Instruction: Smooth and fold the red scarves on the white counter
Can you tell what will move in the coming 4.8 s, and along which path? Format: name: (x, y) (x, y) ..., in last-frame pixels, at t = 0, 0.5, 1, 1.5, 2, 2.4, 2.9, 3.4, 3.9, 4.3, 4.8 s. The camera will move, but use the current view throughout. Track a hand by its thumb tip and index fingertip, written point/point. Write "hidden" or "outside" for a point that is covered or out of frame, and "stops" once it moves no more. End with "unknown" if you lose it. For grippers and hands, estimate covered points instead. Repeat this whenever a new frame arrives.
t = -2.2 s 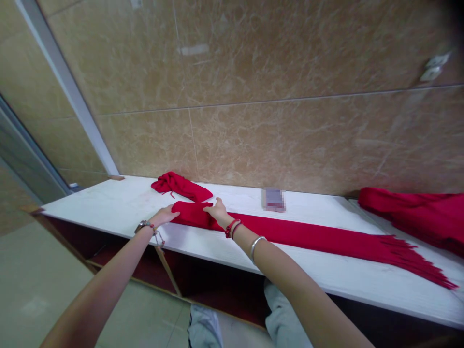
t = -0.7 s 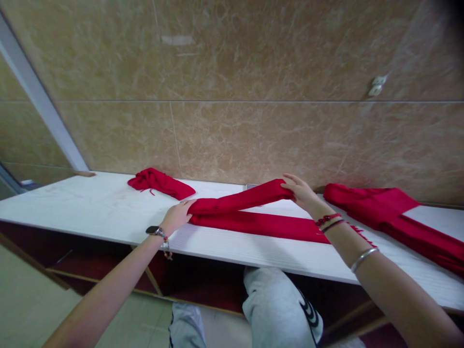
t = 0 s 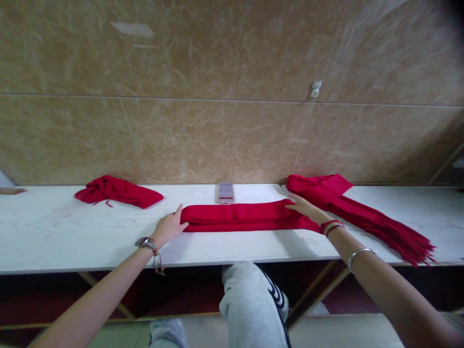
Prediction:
long red fringed scarf: (203, 217) (159, 214) (169, 213) (176, 214) (176, 216) (175, 219) (173, 220) (171, 221) (178, 220) (184, 217) (180, 215)
left hand: (186, 222)/(184, 206) (136, 220)/(138, 209) (133, 215)/(136, 201) (116, 217)/(117, 203) (126, 227)/(108, 207) (82, 227)/(82, 213) (57, 220)/(69, 214) (64, 231)/(68, 221) (152, 228)/(156, 216) (195, 221)/(201, 211) (227, 220)/(230, 217)
right hand: (285, 206)/(284, 195) (261, 202)/(262, 188) (277, 204)/(279, 192) (285, 204)/(286, 195) (215, 221)/(207, 211) (214, 228)/(206, 220) (216, 230)/(208, 221) (215, 228)/(209, 220) (219, 229)/(210, 221) (252, 222)/(245, 212) (251, 216)/(245, 214)

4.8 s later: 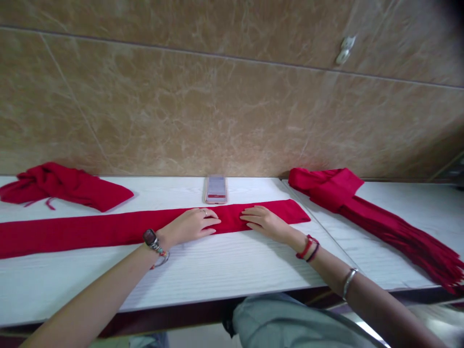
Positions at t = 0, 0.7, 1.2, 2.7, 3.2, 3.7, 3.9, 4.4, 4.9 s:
long red fringed scarf: (149, 225) (152, 224) (149, 225) (152, 225) (165, 223) (169, 221) (168, 222) stops
left hand: (216, 230)/(221, 224) (208, 226)/(218, 228) (211, 228)/(221, 230) (231, 229)/(238, 228) (244, 239)/(251, 224) (242, 229)/(249, 225) (242, 224)/(246, 223) (241, 224)/(244, 222) (237, 221)/(246, 220)
right hand: (248, 224)/(240, 219) (255, 226)/(251, 228) (256, 229)/(250, 227) (257, 227)/(251, 229) (300, 230)/(288, 222) (304, 220)/(295, 216) (289, 223)/(281, 221) (279, 222)/(274, 223) (278, 219)/(276, 223)

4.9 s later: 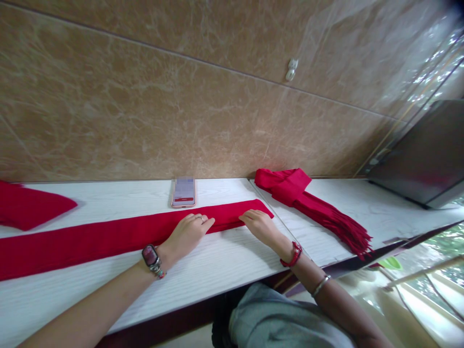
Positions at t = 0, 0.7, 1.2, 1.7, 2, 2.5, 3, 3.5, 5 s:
long red fringed scarf: (118, 237) (116, 238) (115, 237) (115, 237) (115, 236) (117, 237) (115, 237) (114, 238) (105, 238)
left hand: (204, 225)/(213, 223) (205, 225)/(213, 223) (202, 232)/(217, 231) (204, 234)/(215, 231) (209, 238)/(219, 229) (213, 245)/(219, 227) (216, 242)/(219, 228) (202, 225)/(204, 223) (202, 233)/(195, 215)
right hand: (243, 219)/(242, 223) (246, 216)/(246, 221) (246, 222)/(244, 226) (249, 223)/(243, 227) (249, 226)/(243, 228) (242, 233)/(234, 218) (245, 219)/(242, 205) (260, 217)/(253, 214) (260, 215)/(254, 213)

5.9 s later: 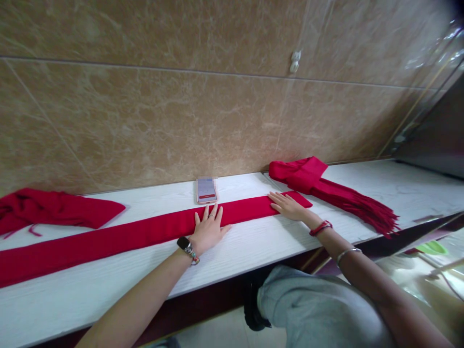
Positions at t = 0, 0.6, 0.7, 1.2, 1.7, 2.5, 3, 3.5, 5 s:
left hand: (231, 225)/(222, 209) (231, 225)/(225, 211) (228, 225)/(225, 211) (219, 222)/(222, 224) (218, 220)/(221, 223) (218, 219)/(221, 221) (218, 222)/(227, 223) (214, 221)/(226, 217) (219, 234)/(225, 219)
right hand: (272, 207)/(265, 201) (238, 218)/(231, 208) (240, 219)/(232, 209) (241, 220)/(235, 216) (241, 221)/(236, 218) (242, 217)/(245, 221) (242, 221)/(241, 221) (244, 220)/(234, 218) (273, 205)/(265, 200)

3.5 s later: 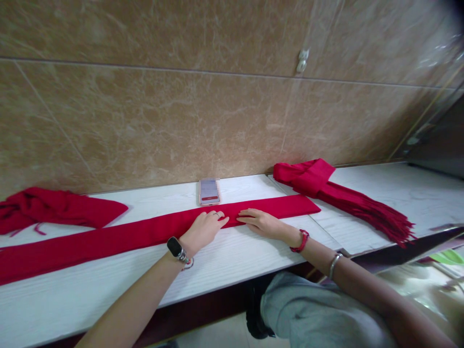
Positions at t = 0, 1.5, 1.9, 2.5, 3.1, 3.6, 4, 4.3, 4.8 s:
long red fringed scarf: (154, 231) (155, 229) (155, 231) (153, 233) (160, 232) (161, 233) (164, 234) (161, 234) (160, 235)
left hand: (216, 224)/(229, 220) (222, 237)/(228, 221) (222, 238)/(228, 222) (224, 235)/(225, 221) (162, 246)/(160, 229) (181, 236)/(185, 222) (98, 251)/(98, 240) (21, 267)/(19, 254) (58, 260)/(69, 244)
right hand: (247, 224)/(236, 221) (277, 208)/(269, 203) (279, 198)/(274, 192) (247, 217)/(240, 207) (248, 218)/(240, 209) (207, 236)/(197, 225) (210, 237)/(200, 226) (211, 238)/(201, 227) (173, 244)/(162, 240)

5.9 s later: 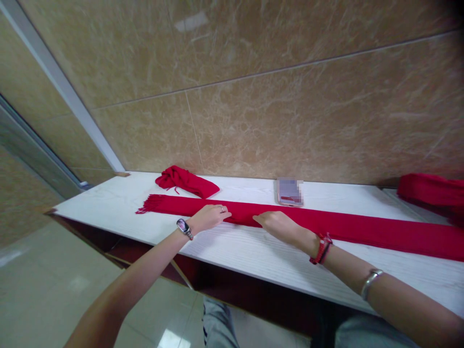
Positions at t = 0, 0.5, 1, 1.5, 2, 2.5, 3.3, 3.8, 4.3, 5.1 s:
long red fringed scarf: (243, 214) (243, 214) (243, 214) (241, 212) (244, 211) (242, 208) (241, 208) (238, 205) (245, 195) (267, 195)
left hand: (224, 216)/(230, 217) (223, 220)/(228, 220) (221, 222)/(228, 212) (258, 216)/(267, 211) (286, 229)/(301, 224) (330, 233)/(334, 219) unknown
right hand: (262, 221)/(254, 221) (266, 223)/(251, 217) (260, 235)/(251, 221) (365, 220)/(354, 212) (408, 230)/(393, 222) unknown

